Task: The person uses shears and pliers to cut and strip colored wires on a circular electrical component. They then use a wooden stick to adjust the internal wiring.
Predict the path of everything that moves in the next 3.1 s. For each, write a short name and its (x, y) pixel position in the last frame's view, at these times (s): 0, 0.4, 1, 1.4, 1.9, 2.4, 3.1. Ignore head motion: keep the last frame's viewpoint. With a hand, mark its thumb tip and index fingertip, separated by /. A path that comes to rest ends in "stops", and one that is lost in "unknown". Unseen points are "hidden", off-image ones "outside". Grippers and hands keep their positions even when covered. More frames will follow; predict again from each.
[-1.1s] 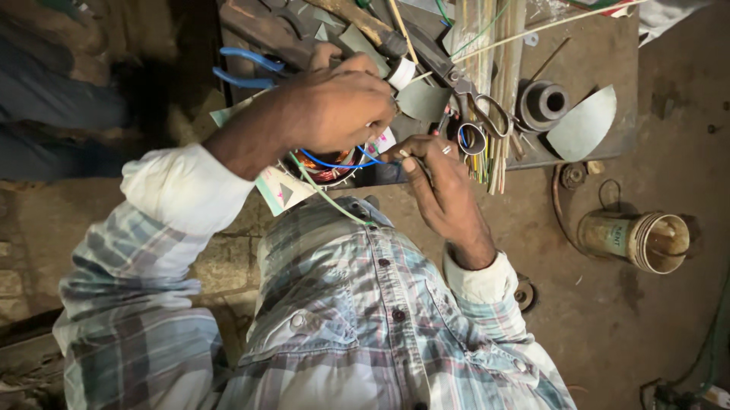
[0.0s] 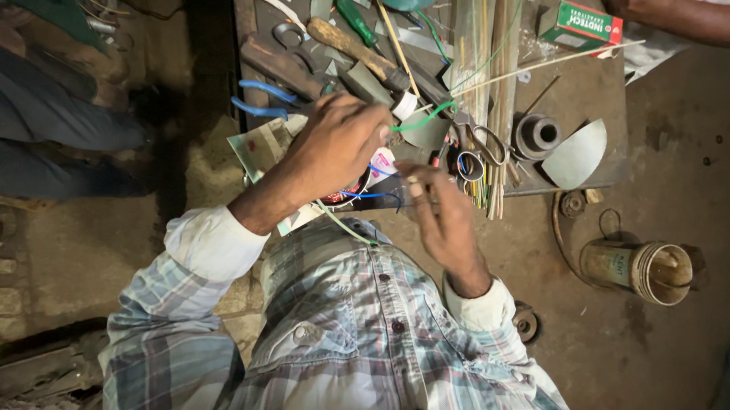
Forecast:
green insulated wire: (424, 118) (427, 148) (406, 149) (408, 147) (422, 151) (437, 155) (435, 154)
left hand: (385, 128)/(383, 127) (372, 153)/(388, 144) (377, 149)/(382, 140) (377, 146)/(381, 136) (423, 158)/(416, 153) (432, 153)/(425, 148) (410, 155)/(415, 143)
right hand: (414, 185)/(408, 173) (485, 143)/(481, 135) (457, 148)/(462, 137) (430, 157)/(436, 151) (436, 167)/(438, 161) (444, 148)/(436, 155) (452, 152)/(447, 142)

